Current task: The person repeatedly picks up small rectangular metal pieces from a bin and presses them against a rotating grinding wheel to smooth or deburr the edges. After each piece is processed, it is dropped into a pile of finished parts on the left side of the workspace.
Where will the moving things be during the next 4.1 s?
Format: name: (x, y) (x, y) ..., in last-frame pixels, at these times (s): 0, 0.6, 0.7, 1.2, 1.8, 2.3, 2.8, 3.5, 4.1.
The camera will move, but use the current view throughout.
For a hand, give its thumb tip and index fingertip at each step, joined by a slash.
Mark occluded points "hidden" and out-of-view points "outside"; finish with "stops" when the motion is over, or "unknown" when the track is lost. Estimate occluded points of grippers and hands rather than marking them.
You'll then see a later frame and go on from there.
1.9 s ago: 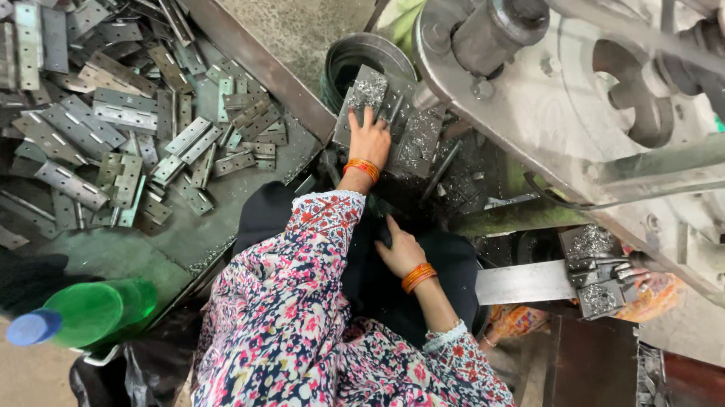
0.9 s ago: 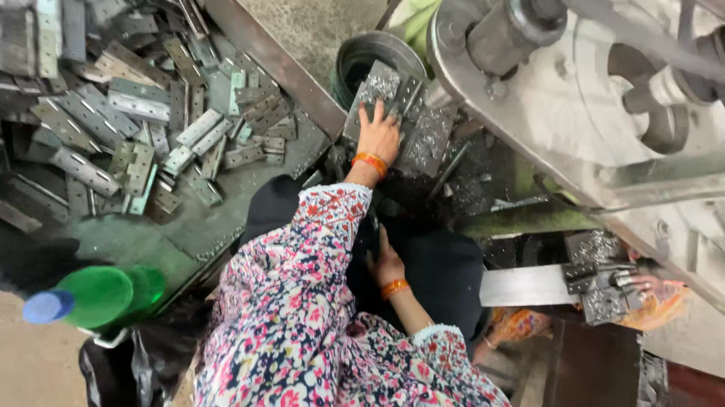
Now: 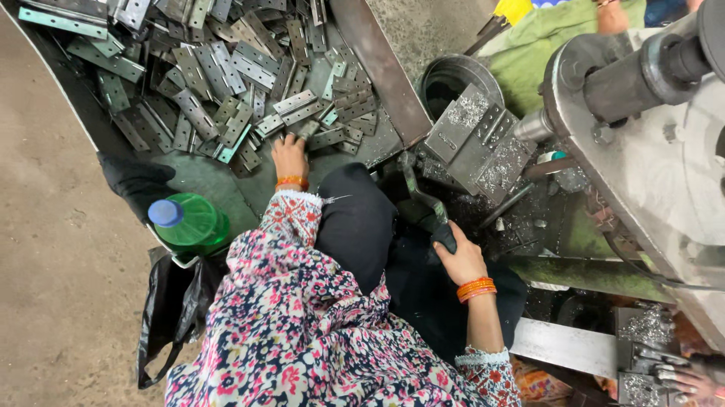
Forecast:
bent metal lever with dark grip: (433, 206) (436, 210) (438, 211) (443, 216) (441, 219) (433, 227) stops
steel hinge: (325, 139) (315, 159) (324, 153) (502, 169) (499, 132) (501, 126) (503, 124) (494, 132) (495, 130)
left hand: (304, 154)/(302, 140) (303, 173)/(301, 149) (310, 160)/(297, 137) (463, 190)/(471, 172) (456, 182)/(456, 177) (460, 171)/(458, 171) (459, 162)/(457, 159) (467, 153)/(464, 149) (467, 157)/(467, 146)
right hand: (435, 245)/(450, 220) (434, 246)/(448, 221) (433, 247)/(448, 222) (436, 246)/(452, 220) (431, 249)/(449, 220) (418, 263)/(442, 231) (427, 257)/(448, 228) (425, 264)/(446, 234) (419, 263)/(441, 234)

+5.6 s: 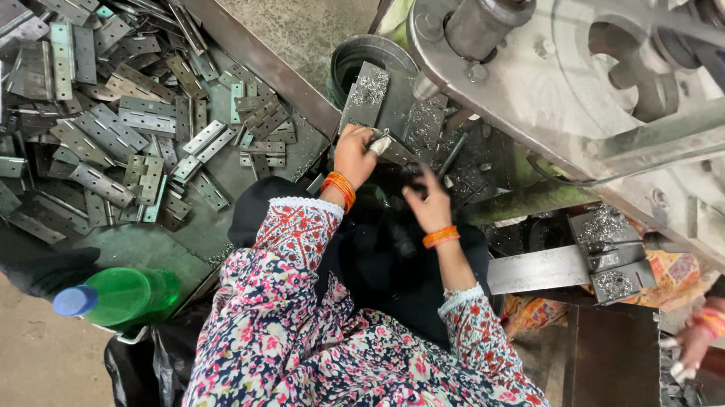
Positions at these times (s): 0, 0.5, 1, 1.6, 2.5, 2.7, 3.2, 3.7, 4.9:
bent metal lever with dark grip: hidden hidden (376, 214) (375, 221) (380, 208) (380, 211) (379, 206) (368, 194) (371, 198)
steel hinge: (397, 153) (388, 140) (383, 124) (389, 118) (391, 101) stops
steel hinge: (210, 191) (210, 191) (210, 191) (210, 191) (210, 191) (210, 191) (210, 191) (204, 182) (274, 128)
left hand: (384, 143)/(379, 137) (365, 141)/(370, 120) (375, 149)/(374, 140) (381, 139)/(381, 132) (382, 133)/(380, 127) (386, 130)/(382, 120) (355, 119)/(347, 103) (226, 197)/(220, 183) (282, 139)/(265, 111)
right hand: (405, 191)/(423, 166) (389, 165)/(391, 151) (373, 251)/(387, 215) (369, 257)/(384, 221) (376, 245)/(388, 208) (375, 249)/(386, 214) (381, 243)/(390, 207) (380, 233)/(389, 200) (375, 237)/(387, 204)

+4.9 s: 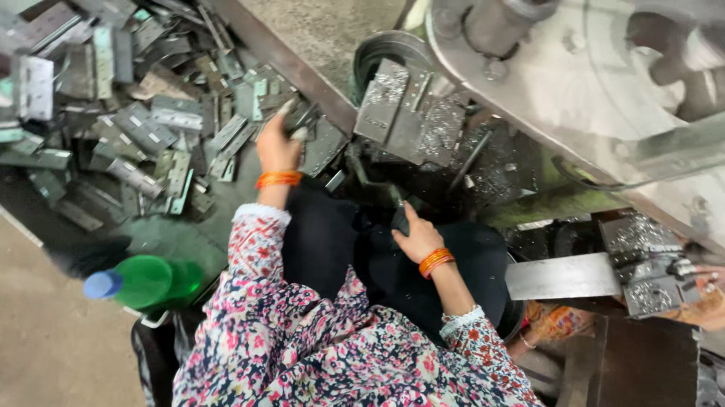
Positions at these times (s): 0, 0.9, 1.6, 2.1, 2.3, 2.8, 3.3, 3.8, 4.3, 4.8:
bent metal lever with dark grip: (392, 194) (394, 202) (391, 217) (395, 216) (397, 214) (393, 212) (393, 217) (399, 209) (396, 203) (396, 197)
steel hinge: (297, 122) (409, 102) (412, 93) (416, 85) (417, 84) (408, 98) (411, 101) (412, 92) (407, 91) (400, 133)
left hand: (305, 132)/(289, 105) (399, 157)/(399, 148) (398, 142)/(398, 134) (401, 132)/(400, 128) (402, 134)/(402, 128) (399, 128)/(398, 126) (401, 134)/(401, 121) (410, 127)/(405, 111) (400, 128)/(398, 119) (390, 160)/(387, 153)
right hand: (395, 233)/(408, 201) (392, 237)/(405, 200) (386, 253)/(401, 217) (387, 250)/(403, 216) (392, 246)/(406, 209) (391, 246)/(406, 213) (386, 252)/(402, 216) (391, 244)/(406, 210) (392, 237)/(407, 205) (393, 227)/(406, 195)

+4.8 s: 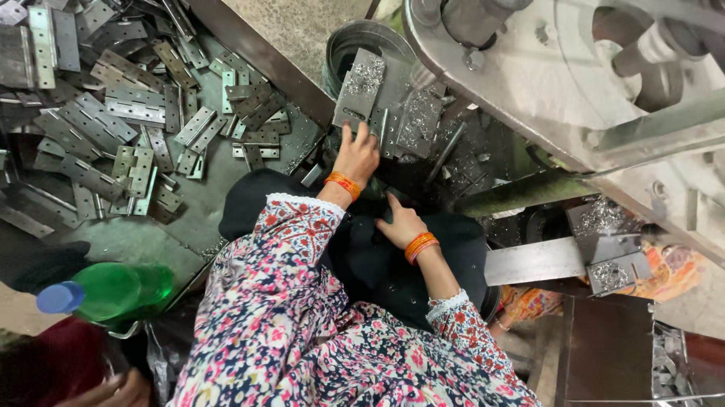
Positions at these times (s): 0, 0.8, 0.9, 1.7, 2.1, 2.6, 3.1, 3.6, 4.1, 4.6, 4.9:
bent metal lever with dark grip: (379, 192) hidden hidden (369, 205) (361, 202) (359, 193) (352, 188) (350, 175) (348, 175) (352, 177) (354, 181)
steel hinge: (383, 128) (411, 134) (393, 132) (380, 110) (372, 104) (365, 113) (360, 108) (354, 93) stops
left hand: (373, 155)/(369, 148) (363, 118)/(367, 95) (368, 122)/(370, 108) (377, 138)/(373, 127) (369, 130)/(364, 115) (353, 133)/(355, 123) (349, 134)/(349, 121) (344, 131)/(341, 114) stops
right hand: (378, 223)/(390, 190) (420, 150)/(428, 139) (401, 160)/(403, 146) (365, 246)/(381, 208) (359, 242)/(375, 208) (357, 233)/(375, 201) (347, 235)/(362, 198) (359, 221)/(353, 187) (356, 218)/(352, 186) (359, 214)/(357, 186) (352, 225)/(359, 198)

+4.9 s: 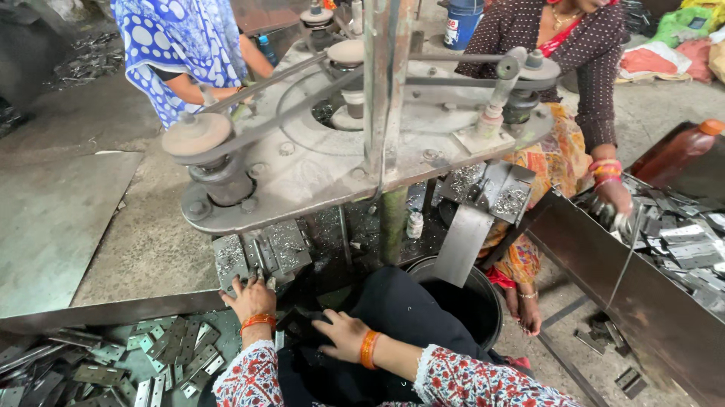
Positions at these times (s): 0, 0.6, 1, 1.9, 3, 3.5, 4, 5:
bent metal lever with dark grip: (299, 315) (295, 314) (289, 315) (306, 299) hidden hidden hidden (327, 305)
steel hinge: (259, 256) (258, 261) (246, 261) (261, 257) hidden hidden hidden (281, 251)
left hand: (267, 284)/(262, 276) (265, 289)/(259, 279) (260, 293)/(253, 281) (280, 272)/(273, 267) (329, 317)/(314, 300) unknown
right hand: (325, 349)/(314, 323) (325, 340)/(305, 318) (318, 340)/(299, 319) (329, 324)/(307, 299) (302, 331)/(298, 303) unknown

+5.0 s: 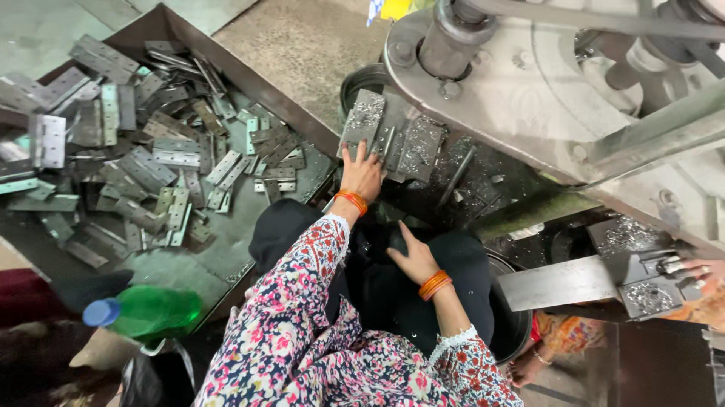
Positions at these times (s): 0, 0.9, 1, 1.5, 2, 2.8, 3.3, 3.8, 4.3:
bent metal lever with dark grip: (387, 222) (382, 231) (382, 229) (379, 232) (378, 240) (374, 216) (375, 215) (377, 214) (368, 207)
steel hinge: (387, 145) (389, 134) (388, 135) (388, 123) stops
steel hinge: (272, 191) (272, 191) (272, 191) (272, 191) (272, 191) (267, 198) (255, 203) (259, 199) (340, 178)
left hand: (380, 172)/(377, 162) (382, 156)/(383, 147) (381, 154)/(382, 144) (383, 154)/(380, 143) (386, 149)/(382, 134) (286, 211)/(272, 197) (267, 205)/(248, 202) (278, 206)/(250, 196) (350, 181)/(330, 136)
right hand: (389, 251)/(401, 220) (381, 271)/(396, 235) (383, 266)/(397, 231) (378, 268)/(392, 235) (375, 271)/(389, 242) (384, 252)/(393, 223) (385, 250)/(393, 221) (386, 251)/(395, 221) (370, 214)/(378, 179)

